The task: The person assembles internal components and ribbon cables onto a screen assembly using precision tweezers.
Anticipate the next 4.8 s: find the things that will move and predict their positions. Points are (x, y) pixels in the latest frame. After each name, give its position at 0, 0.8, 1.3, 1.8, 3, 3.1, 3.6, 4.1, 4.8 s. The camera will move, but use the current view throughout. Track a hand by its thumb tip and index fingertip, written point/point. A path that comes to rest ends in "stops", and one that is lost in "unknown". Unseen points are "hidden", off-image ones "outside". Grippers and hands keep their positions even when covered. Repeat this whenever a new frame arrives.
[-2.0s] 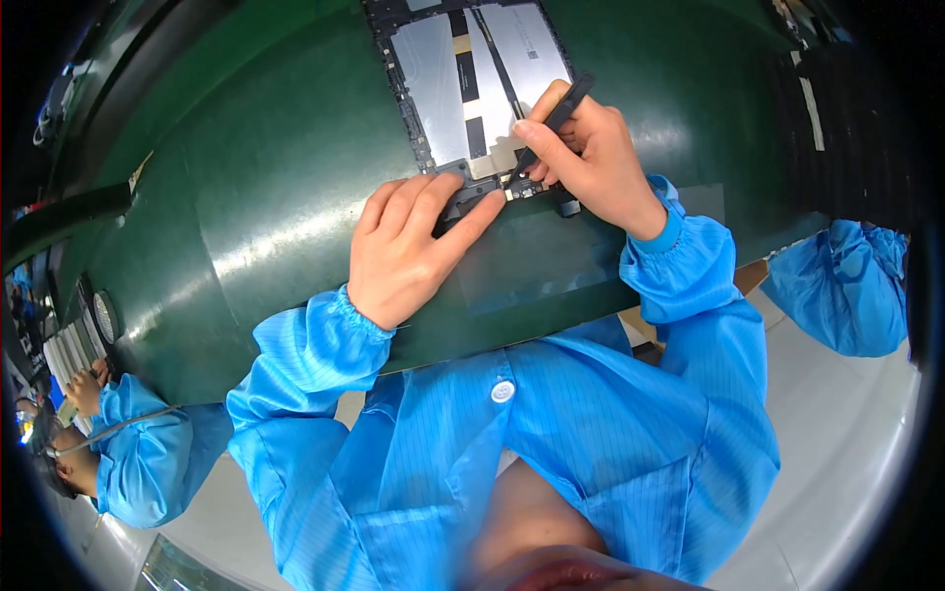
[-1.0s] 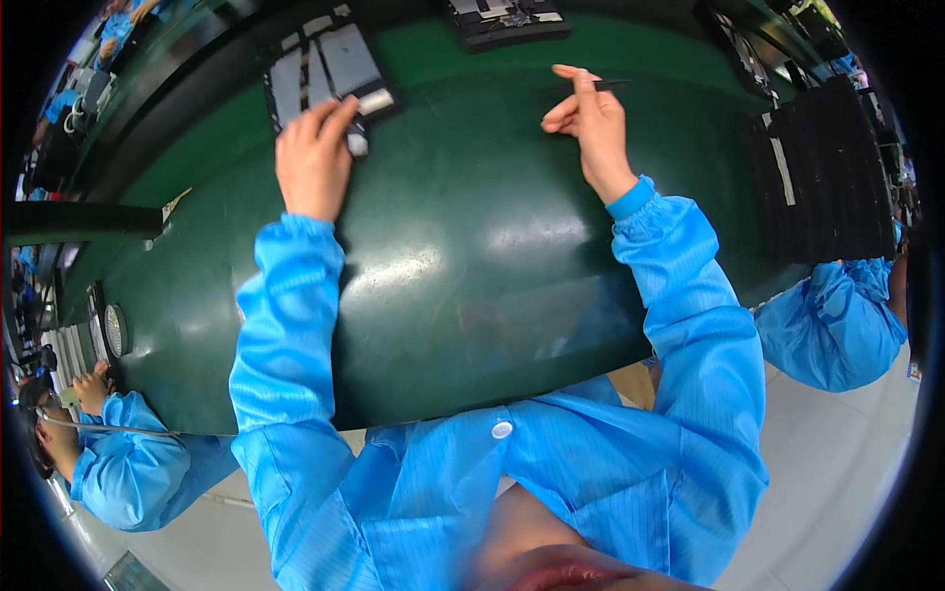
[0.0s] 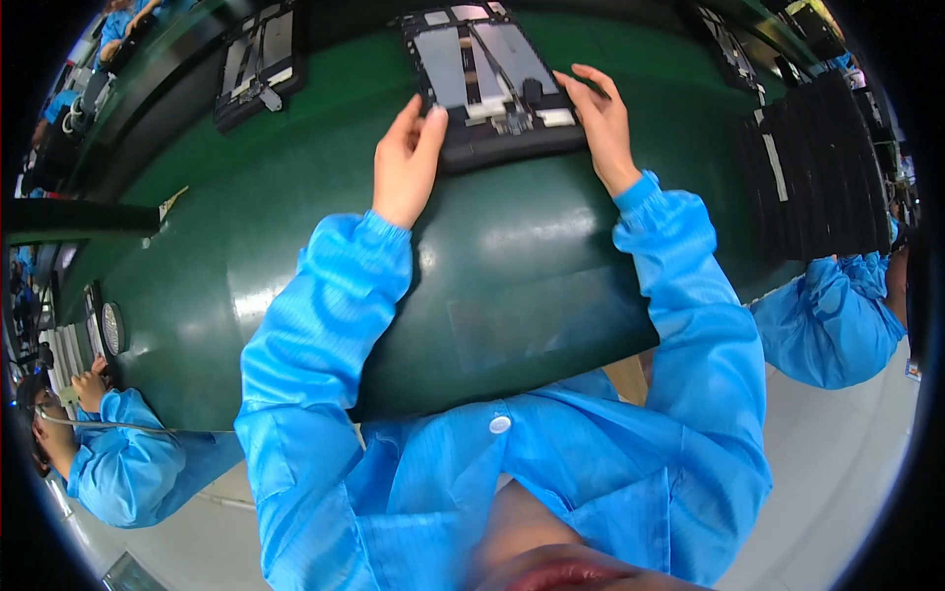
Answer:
black precision tweezers: (594, 92) (602, 225) (624, 218) (493, 232) (497, 233) (493, 234) (481, 231) (491, 231) (512, 265)
tablet screen assembly: (484, 74) (473, 166) (473, 167) (471, 160) (486, 165) (480, 163) (467, 163) stops
left hand: (443, 119)/(416, 102) (441, 290)/(412, 216) (453, 294)/(457, 257) (444, 266)/(450, 254) (455, 283)/(455, 273) (443, 287)/(451, 275) (410, 298)/(443, 266) stops
right hand: (573, 80)/(577, 67) (551, 263)/(571, 203) (568, 233)/(594, 191) (468, 259)/(464, 232) (481, 265)/(472, 241) (477, 264)/(466, 240) (460, 261)/(451, 233) (473, 256)/(463, 234) (488, 270)/(474, 250)

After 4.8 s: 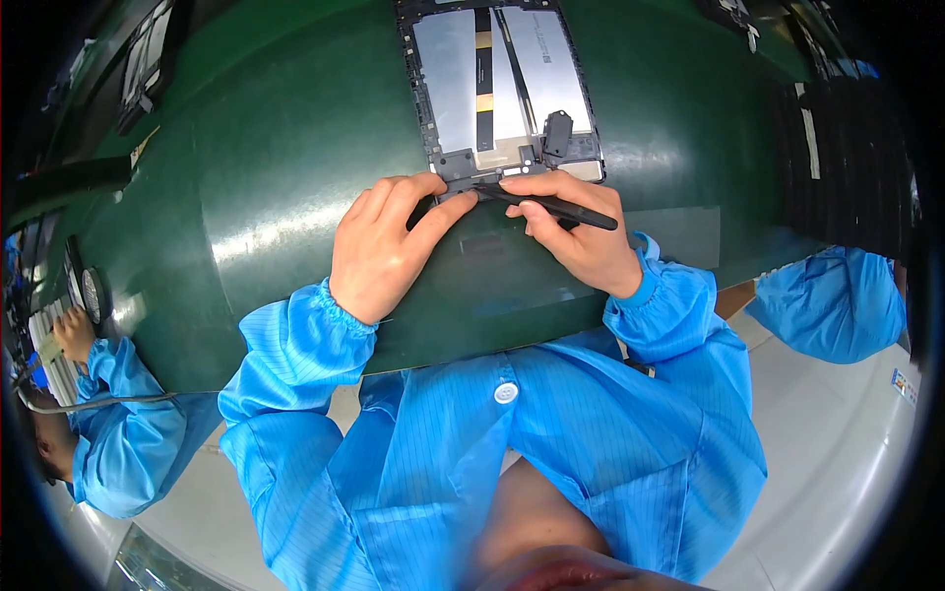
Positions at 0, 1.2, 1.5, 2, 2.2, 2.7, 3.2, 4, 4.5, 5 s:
black precision tweezers: (549, 205) (543, 203) (532, 212) (524, 209) (562, 176) (508, 125) (502, 135) (516, 128) (536, 126) (547, 125)
left hand: (432, 231)/(466, 195) (421, 237)/(452, 204) (448, 286)/(477, 263) (454, 283)/(479, 264) (458, 280)/(483, 262) (435, 233)/(453, 219) (431, 239)/(449, 217) (436, 242)/(474, 207) (427, 226)/(462, 201) (427, 231)/(467, 202)
right hand: (520, 208)/(505, 184) (515, 214)/(496, 198) (506, 221)/(499, 214) (493, 228)/(499, 220) (532, 179)/(532, 177) (481, 131)/(492, 134) (470, 139)/(486, 145) (487, 131)/(500, 137) (516, 126)/(521, 120) (520, 128)/(522, 126)

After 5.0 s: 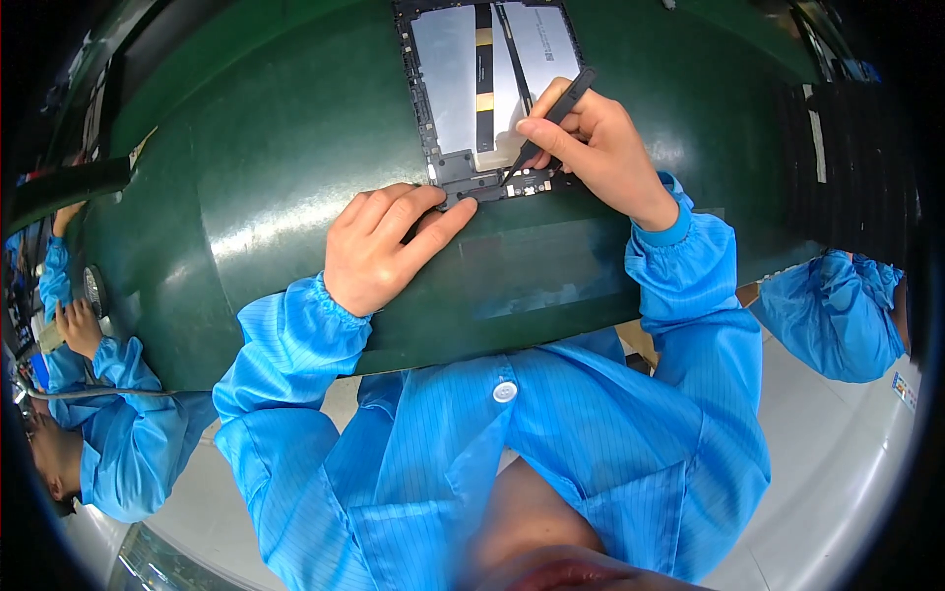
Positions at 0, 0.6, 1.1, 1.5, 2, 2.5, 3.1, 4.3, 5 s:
black precision tweezers: (548, 126) (545, 126) (551, 123) (599, 89) (632, 33) outside (672, 113) (536, 190) (540, 186)
tablet screen assembly: (496, 78) (498, 77) (497, 79) (495, 79) outside (177, 69) stops
tablet screen assembly: hidden hidden hidden hidden outside outside (543, 58) (545, 118) (543, 116)
left hand: (426, 232)/(466, 203) (423, 229)/(471, 197) (442, 226)/(496, 192) (432, 228)/(462, 198) (319, 43)/(322, 8) outside (454, 158)/(439, 97) (479, 232)/(482, 218) (489, 230)/(485, 216)
right hand: (520, 129)/(523, 126) (519, 133)/(522, 126) (522, 124)/(529, 124) (594, 71)/(584, 77) (642, 16)/(600, 6) outside (635, 111)/(645, 83) (509, 222)/(502, 196) (509, 225)/(507, 196)

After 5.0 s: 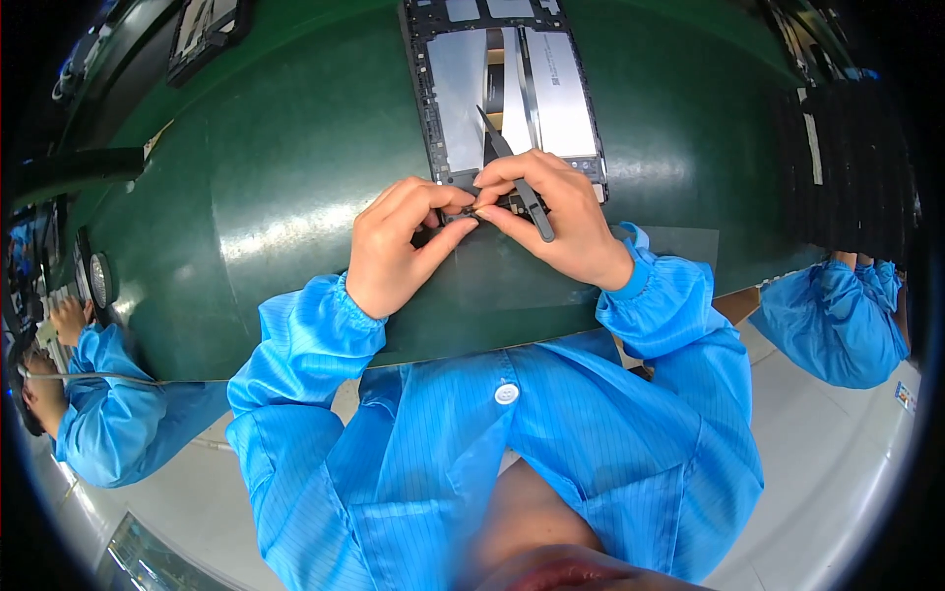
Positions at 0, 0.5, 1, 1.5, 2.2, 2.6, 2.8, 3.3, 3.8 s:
black precision tweezers: (515, 174) (528, 178) (524, 180) (517, 176) (514, 185) (570, 217) (565, 220) (577, 205) (543, 216)
left hand: (468, 222)/(463, 206) (476, 224)/(475, 210) (475, 231)/(469, 219) (456, 236)/(465, 222) (439, 251)/(480, 220) (455, 241)/(478, 217) (457, 241)/(480, 218) (449, 239)/(472, 217) (443, 239)/(465, 215)
right hand: (487, 215)/(483, 182) (499, 216)/(494, 186) (502, 217)/(492, 186) (495, 212)/(482, 178) (495, 214)/(481, 185) (539, 224)/(520, 187) (536, 229)/(518, 200) (545, 210)/(533, 193) (516, 217)/(499, 202)

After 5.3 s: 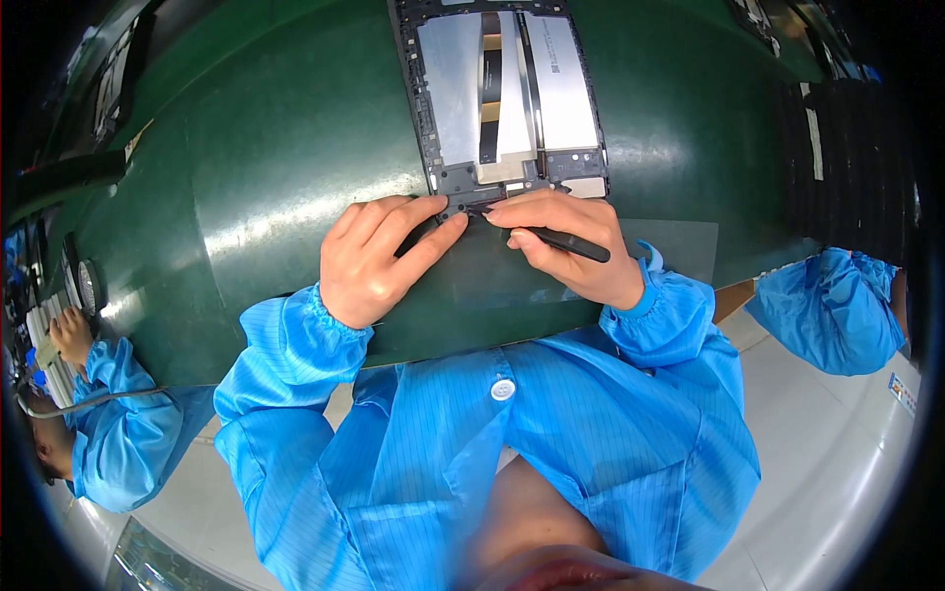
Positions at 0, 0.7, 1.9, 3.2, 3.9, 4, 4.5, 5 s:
black precision tweezers: (543, 233) (576, 247) (568, 170) (533, 145) (549, 127) (555, 135) stops
tablet screen assembly: (502, 87) (498, 91) (498, 91) (529, 98) (509, 93) (504, 88) stops
left hand: (423, 247)/(456, 216) (452, 307)/(475, 281) (445, 296)/(471, 273) (451, 248)/(474, 227) (431, 251)/(473, 217) (426, 250)/(468, 215) (420, 245)/(467, 218) (427, 242)/(475, 212)
right hand: (512, 236)/(495, 212) (557, 255)/(534, 244) (537, 174)/(535, 176) (503, 148)/(511, 150) (522, 126)/(521, 131) (529, 131)/(529, 135) (527, 143)/(529, 146) (522, 141)/(528, 144)

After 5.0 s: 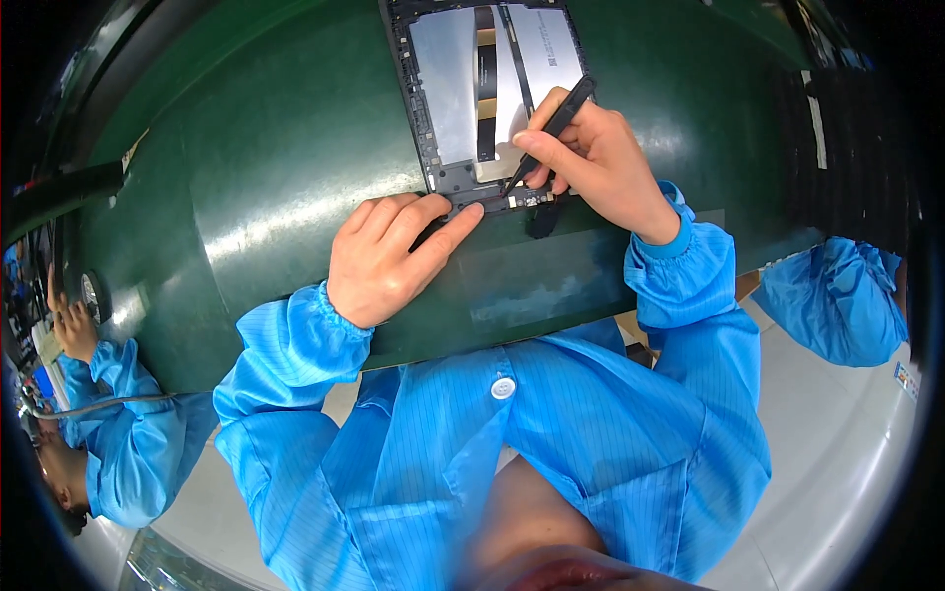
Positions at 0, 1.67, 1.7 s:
black precision tweezers: (549, 134) (617, 146) (634, 173)
tablet screen assembly: (496, 83) (509, 65) (510, 48)
left hand: (426, 243)/(473, 212) (485, 199)/(515, 160) (478, 175)/(505, 133)
right hand: (518, 138)/(525, 141) (600, 150)/(575, 127) (606, 181)/(589, 153)

